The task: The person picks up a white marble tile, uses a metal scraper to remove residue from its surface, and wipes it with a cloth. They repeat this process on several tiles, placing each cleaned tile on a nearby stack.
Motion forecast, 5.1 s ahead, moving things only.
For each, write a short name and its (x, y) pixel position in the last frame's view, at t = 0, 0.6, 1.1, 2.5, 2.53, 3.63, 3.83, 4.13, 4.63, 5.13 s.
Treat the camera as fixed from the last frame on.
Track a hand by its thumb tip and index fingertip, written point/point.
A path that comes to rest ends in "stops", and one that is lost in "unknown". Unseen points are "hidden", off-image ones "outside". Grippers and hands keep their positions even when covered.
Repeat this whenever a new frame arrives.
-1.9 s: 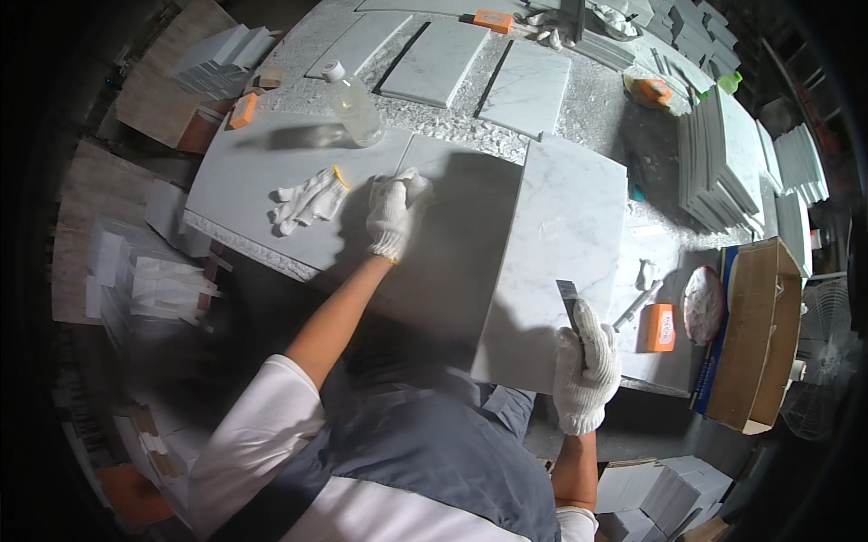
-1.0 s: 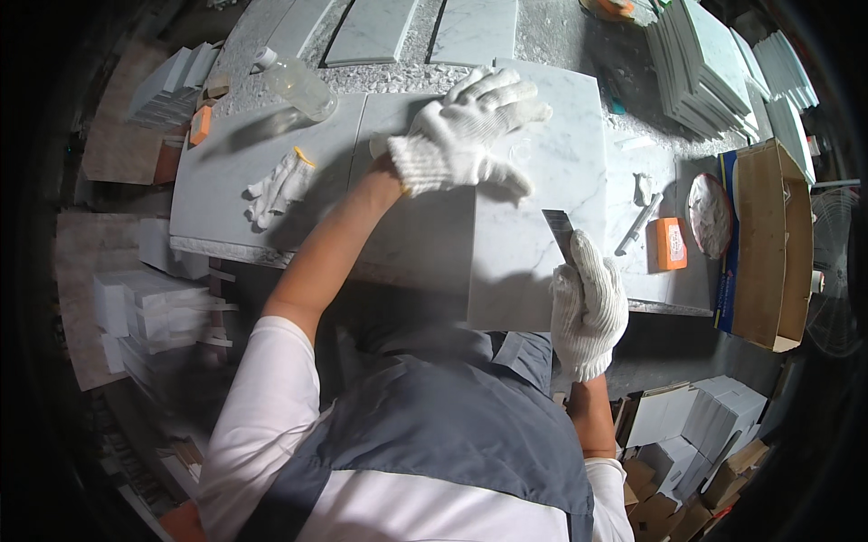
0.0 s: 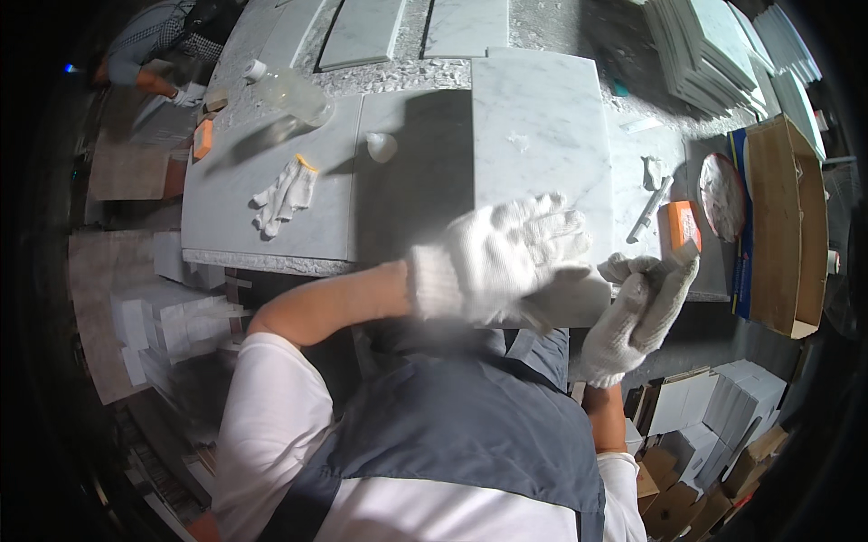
metal scraper blade: (677, 260) (625, 235) (572, 148) (511, 130) (512, 131) (676, 168) (676, 237) (679, 249) (670, 281) (617, 258)
left hand: (550, 270)/(557, 207) (479, 137)/(454, 78) (521, 235)/(493, 160) (522, 251)/(490, 174) (521, 251)/(489, 173) (542, 291)/(551, 220) (514, 185)/(498, 119) (545, 253)/(550, 180) (548, 260)/(550, 179) (550, 192)/(540, 141)
right hand: (631, 288)/(679, 255) (614, 283)/(627, 240) (590, 190)/(591, 150) (551, 160)/(528, 128) (551, 162)/(527, 130) (674, 206)/(668, 176) (674, 254)/(663, 237) (664, 272)/(656, 256) (664, 290)/(654, 275) (600, 287)/(610, 258)

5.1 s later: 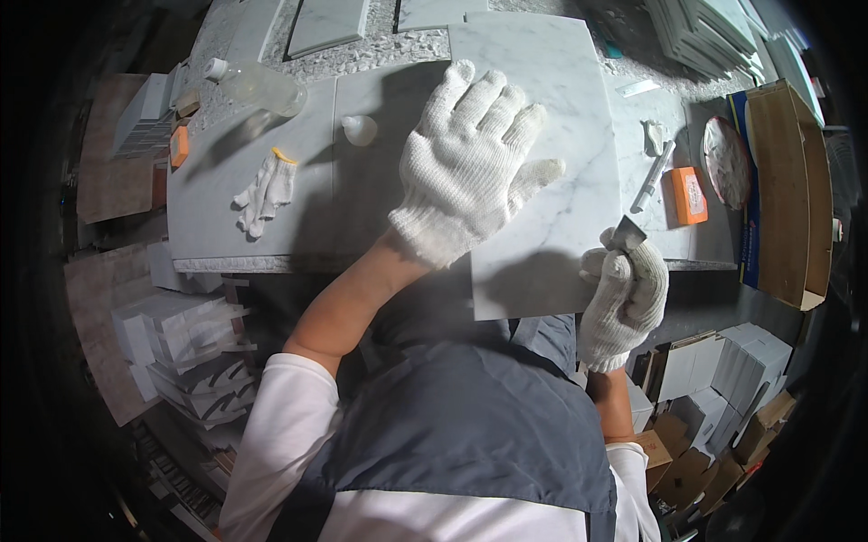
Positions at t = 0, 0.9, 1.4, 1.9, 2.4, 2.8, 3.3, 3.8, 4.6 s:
metal scraper blade: (625, 234) (627, 236) (625, 235) (695, 266) (686, 266) (684, 265) (693, 260) (671, 237) (661, 228)
left hand: (548, 165)/(533, 110) (594, 145)/(586, 93) (592, 19)/outside (570, 273)/(610, 228) (513, 175)/(514, 109) (542, 213)/(550, 128) (507, 368)/(532, 327) (518, 319)/(537, 300) (517, 311)/(535, 293)
right hand: (608, 267)/(618, 235) (612, 263)/(621, 237) (612, 262)/(624, 237) (666, 278)/(657, 255) (670, 280)/(642, 257) (661, 278)/(639, 256) (659, 274)/(656, 250) (643, 260)/(656, 242) (640, 256)/(653, 236)

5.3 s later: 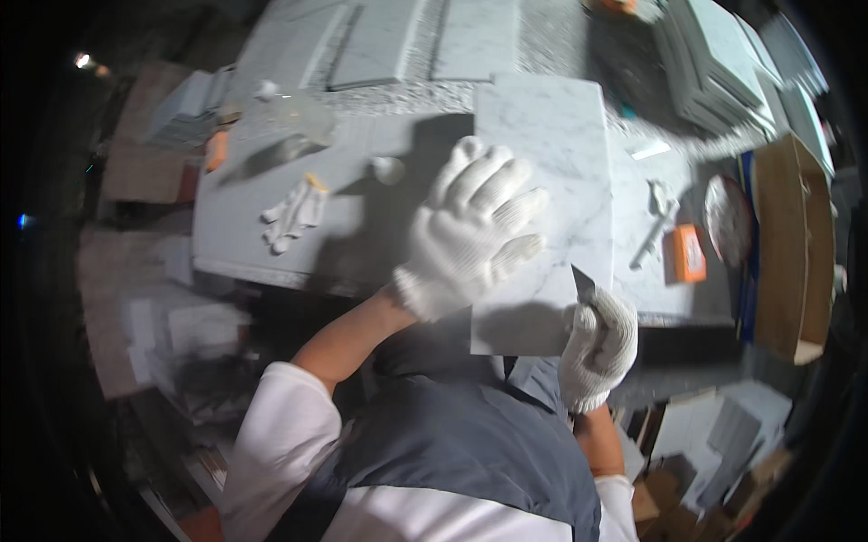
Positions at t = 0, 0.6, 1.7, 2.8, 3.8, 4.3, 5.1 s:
metal scraper blade: (585, 286) (544, 317) (701, 343) (692, 317) (714, 311) stops
small white cloth scrap: (658, 198) (658, 198) (667, 181) (503, 169) (413, 183) (416, 198) hidden
small translucent squeeze bottle: (387, 169) (387, 169) (387, 169) (387, 169) (387, 169) (387, 169) (413, 171)
left hand: (537, 242)/(532, 191) (527, 206)/(523, 183) (656, 203)/(658, 196) (515, 179)/(526, 166) (407, 196)/(417, 178) (402, 206)/(402, 190) (403, 182)/(409, 167)
right hand: (575, 312)/(584, 296) (561, 328)/(568, 313) (688, 359)/(680, 347) (681, 334)/(673, 322) (689, 333)/(681, 312) stops

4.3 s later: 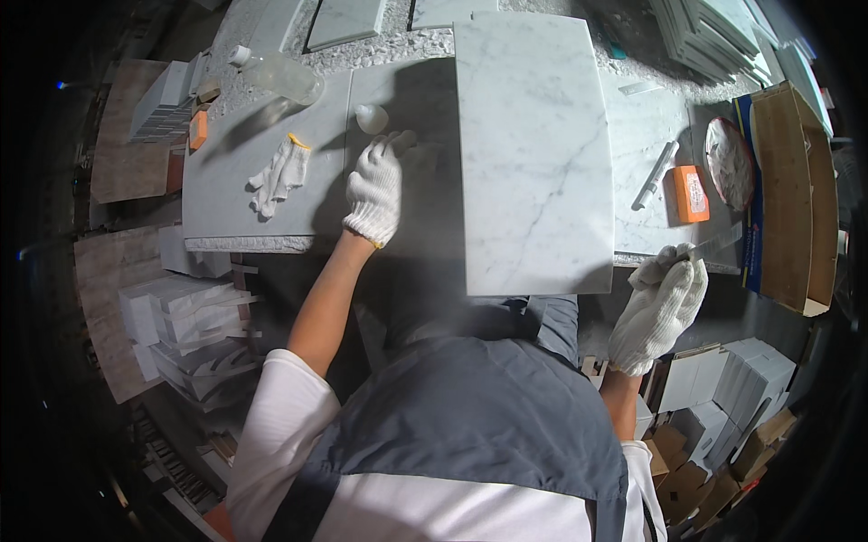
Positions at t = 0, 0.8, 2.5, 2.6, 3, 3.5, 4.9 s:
white veined marble tile: (534, 149) (534, 149) (534, 149) (534, 149) (534, 149) (534, 149) (496, 132)
metal scraper blade: (715, 243) (718, 244) (709, 240) (710, 241) (699, 230) (594, 172) (577, 181)
small translucent squeeze bottle: (372, 118) (400, 118) (371, 118) stops
left hand: (388, 156)/(387, 140) (386, 127)/(391, 112) (386, 179)/(386, 164) (385, 176)/(384, 161) (398, 168)/(393, 153) (444, 174)/(429, 149) (447, 119)/(448, 109)
right hand: (688, 265)/(679, 245) (693, 266)/(683, 246) (685, 262)/(672, 242) (684, 265)/(672, 245) (669, 248)/(663, 233) (608, 201)/(610, 187) (589, 212)/(585, 196)

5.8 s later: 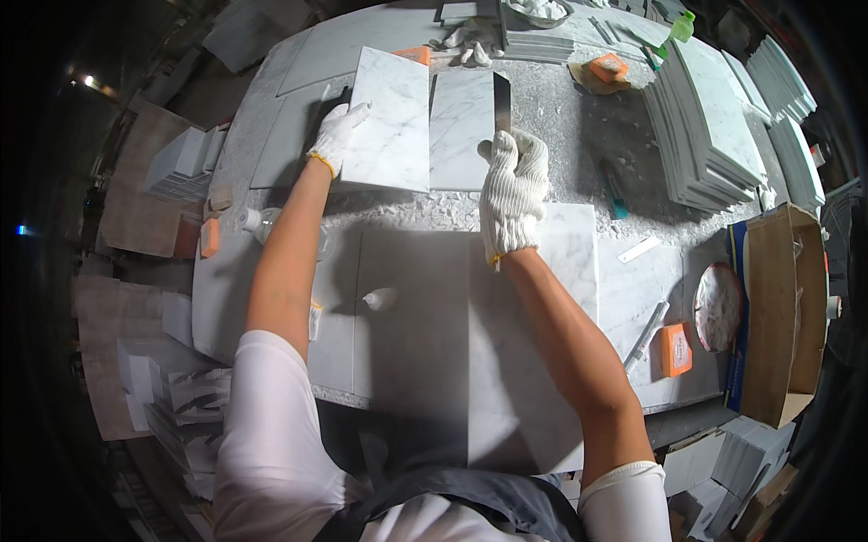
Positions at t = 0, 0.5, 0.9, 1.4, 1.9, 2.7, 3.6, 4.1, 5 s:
white veined marble tile: (389, 122) (390, 127) (392, 130) (396, 132) (394, 131) (389, 130) (380, 142) stops
metal scraper blade: (502, 104) (492, 106) (496, 107) (496, 108) (493, 107) (449, 123) (506, 123) (725, 334) (692, 360)
left hand: (367, 106)/(370, 108) (366, 113)/(356, 113) (371, 115)/(363, 123) (369, 112)/(358, 121) (367, 109)/(356, 121) (367, 114)/(366, 126) (276, 182)/(292, 132) (323, 367)/(331, 342) (368, 278)/(378, 252)
right hand: (502, 134)/(503, 135) (492, 136)/(495, 140) (497, 139)/(498, 140) (498, 140)/(498, 140) (495, 139)/(495, 142) (464, 150)/(467, 145) (527, 148)/(524, 139) (738, 333)/(744, 323) (616, 219)/(610, 183)

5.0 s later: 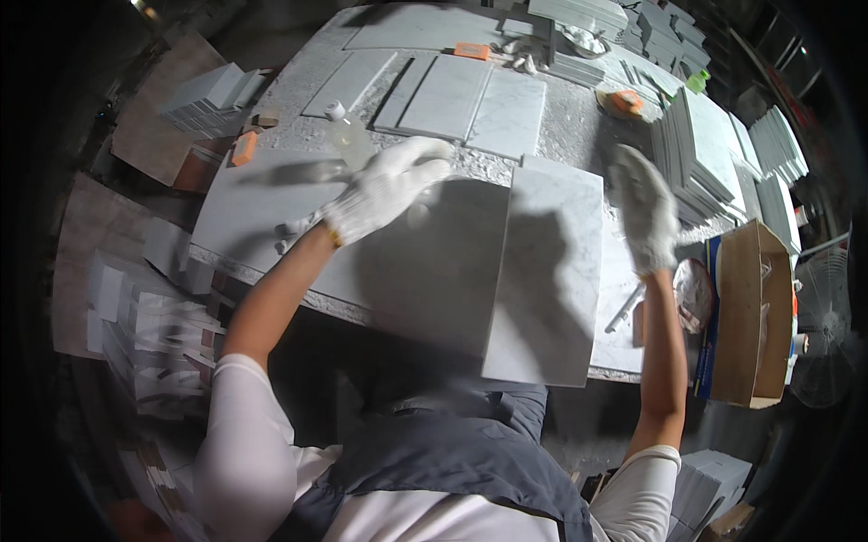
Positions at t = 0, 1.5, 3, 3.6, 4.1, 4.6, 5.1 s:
white veined marble tile: (446, 96) (442, 103) (550, 89) (568, 87) (587, 135) (566, 137) (566, 138)
left hand: (440, 169)/(447, 158) (434, 104)/(414, 107) (494, 151)/(486, 144) (510, 181)/(504, 158) (503, 180)/(498, 163) (476, 178)/(486, 161) (481, 176)/(489, 157)
right hand: (623, 170)/(621, 150) (476, 125)/(491, 119) (583, 95)/(560, 113) (592, 80)/(582, 90) (609, 126)/(597, 136) (588, 124)/(576, 142) (584, 127)/(594, 151)

